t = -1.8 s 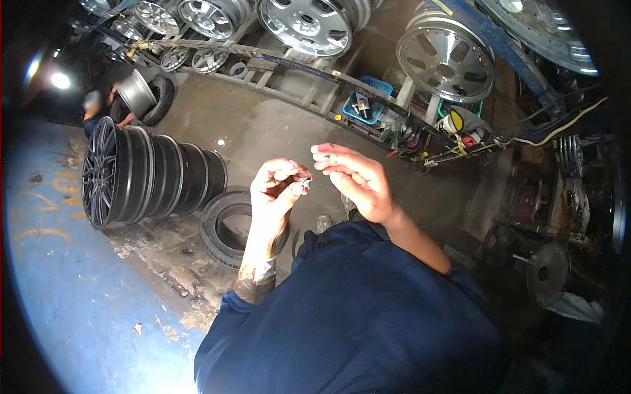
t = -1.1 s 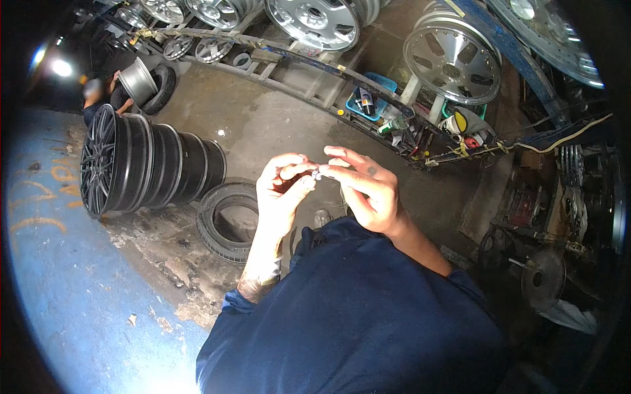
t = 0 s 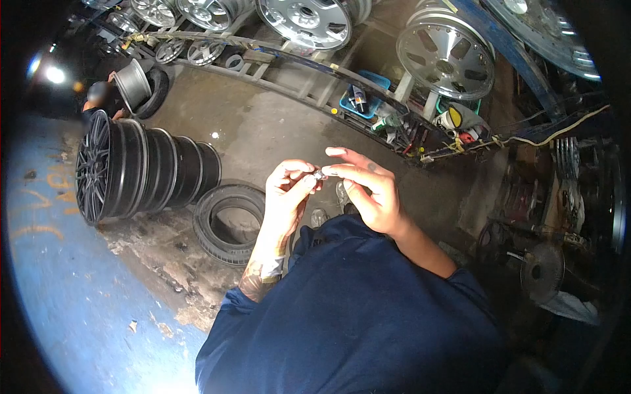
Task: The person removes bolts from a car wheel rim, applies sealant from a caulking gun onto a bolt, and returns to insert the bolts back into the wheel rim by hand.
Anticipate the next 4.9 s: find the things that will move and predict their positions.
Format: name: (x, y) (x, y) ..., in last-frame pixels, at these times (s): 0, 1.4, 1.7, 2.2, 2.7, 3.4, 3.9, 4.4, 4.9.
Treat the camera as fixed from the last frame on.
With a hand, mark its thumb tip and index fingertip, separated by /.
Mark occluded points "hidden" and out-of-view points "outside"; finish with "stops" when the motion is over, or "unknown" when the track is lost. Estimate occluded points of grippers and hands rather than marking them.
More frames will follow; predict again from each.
small chrome bolt: (318, 174) (324, 193) (322, 191) (337, 205) (385, 254) (443, 300) (474, 272) (515, 241) (544, 266)
left hand: (311, 178)/(309, 168) (312, 196)/(316, 188) (311, 192)/(314, 186) (330, 205)/(335, 198) (382, 255)/(386, 246) (443, 300)/(444, 298) (474, 271)/(475, 271) (516, 239)/(516, 238) (545, 264)/(545, 264)
right hand: (351, 180)/(332, 169) (347, 205)/(332, 192) (352, 203)/(337, 192) (383, 236)/(370, 213) (424, 284)/(424, 268) (385, 356)/(381, 356) (398, 363)/(392, 363) (440, 346)/(434, 346) (511, 301)/(509, 299)

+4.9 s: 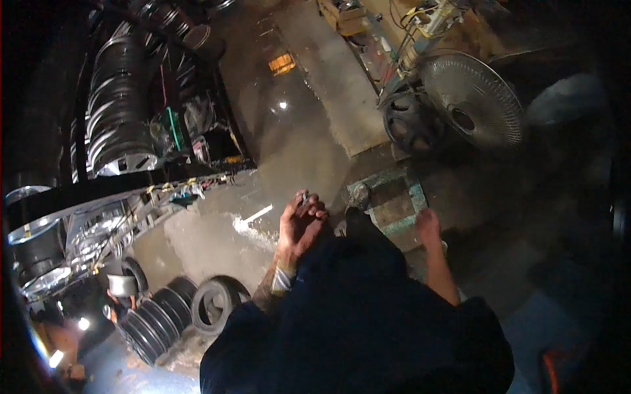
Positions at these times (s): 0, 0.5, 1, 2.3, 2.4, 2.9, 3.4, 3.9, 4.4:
small chrome bolt: (305, 198) (314, 130) (322, 68) outside outside outside outside outside outside
left hand: (297, 198)/(303, 193) (304, 132)/(311, 127) (315, 73)/(319, 71) outside unknown
right hand: (432, 209)/(425, 209) (331, 128)/(324, 101) (328, 68)/(324, 51) outside outside outside outside outside outside

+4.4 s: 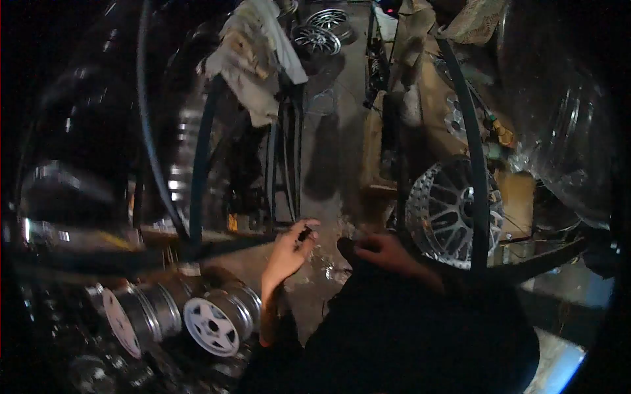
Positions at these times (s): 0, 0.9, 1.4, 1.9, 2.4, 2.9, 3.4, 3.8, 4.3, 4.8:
small chrome bolt: (355, 244) (360, 69) (363, 0) outside outside outside outside outside outside outside
left hand: (313, 232)/(315, 220) (340, 55)/(342, 54) outside/(355, 2) outside outside outside outside outside outside (213, 10)/(213, 12)
right hand: (359, 254)/(358, 247) (357, 68)/(362, 70) outside/(364, 2) outside outside outside outside outside outside outside

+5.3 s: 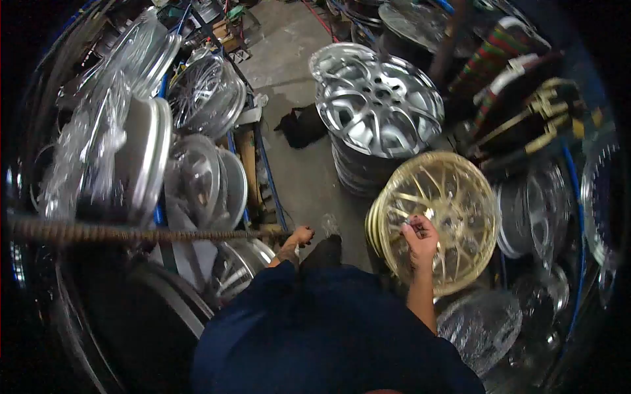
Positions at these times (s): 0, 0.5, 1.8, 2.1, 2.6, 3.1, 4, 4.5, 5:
small chrome bolt: (405, 223) (355, 60) outside outside outside (175, 23) (142, 63) (154, 81) (156, 83)
left hand: (315, 232)/(314, 236) (276, 112)/(277, 114) (249, 15)/(251, 17) (238, 30)/(240, 31) (216, 28)/(217, 30) (199, 53)/(199, 54) (159, 57)/(160, 57) (169, 83)/(171, 85) (180, 89)/(179, 92)
right hand: (403, 227)/(409, 219) (354, 60)/(358, 60) outside outside outside (175, 22)/(176, 23) (142, 62)/(142, 64) (154, 81)/(154, 81) (156, 83)/(155, 83)

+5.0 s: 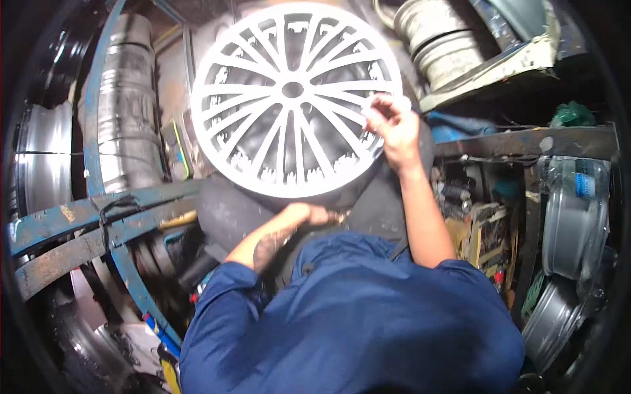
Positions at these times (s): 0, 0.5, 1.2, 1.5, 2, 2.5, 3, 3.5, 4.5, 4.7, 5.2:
small chrome bolt: (368, 106) (365, 173) (351, 180) (338, 163) (356, 153) stops
left hand: (337, 214)/(334, 195) (337, 200)/(342, 191) (347, 183)/(343, 175) (335, 169)/(329, 159) (353, 157)/(351, 149) (355, 157)/(353, 152) (356, 158)/(356, 153) (354, 158)/(353, 153) stops
right hand: (367, 108)/(369, 97) (364, 181)/(365, 168) (355, 189)/(354, 173) (404, 164)/(408, 147) (410, 160)/(412, 149) stops

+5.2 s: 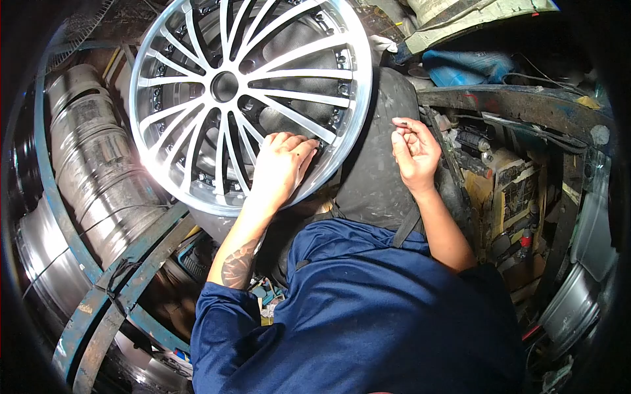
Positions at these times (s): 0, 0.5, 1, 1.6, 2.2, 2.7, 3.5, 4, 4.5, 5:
left hand: (314, 153)/(315, 143) (318, 149)/(315, 144) (318, 148)/(312, 143) (318, 144)/(309, 139) (295, 160)/(315, 147) (305, 158)/(319, 147) (301, 158)/(317, 146) (287, 164)/(313, 150) (293, 160)/(317, 146) (291, 152)/(296, 143)

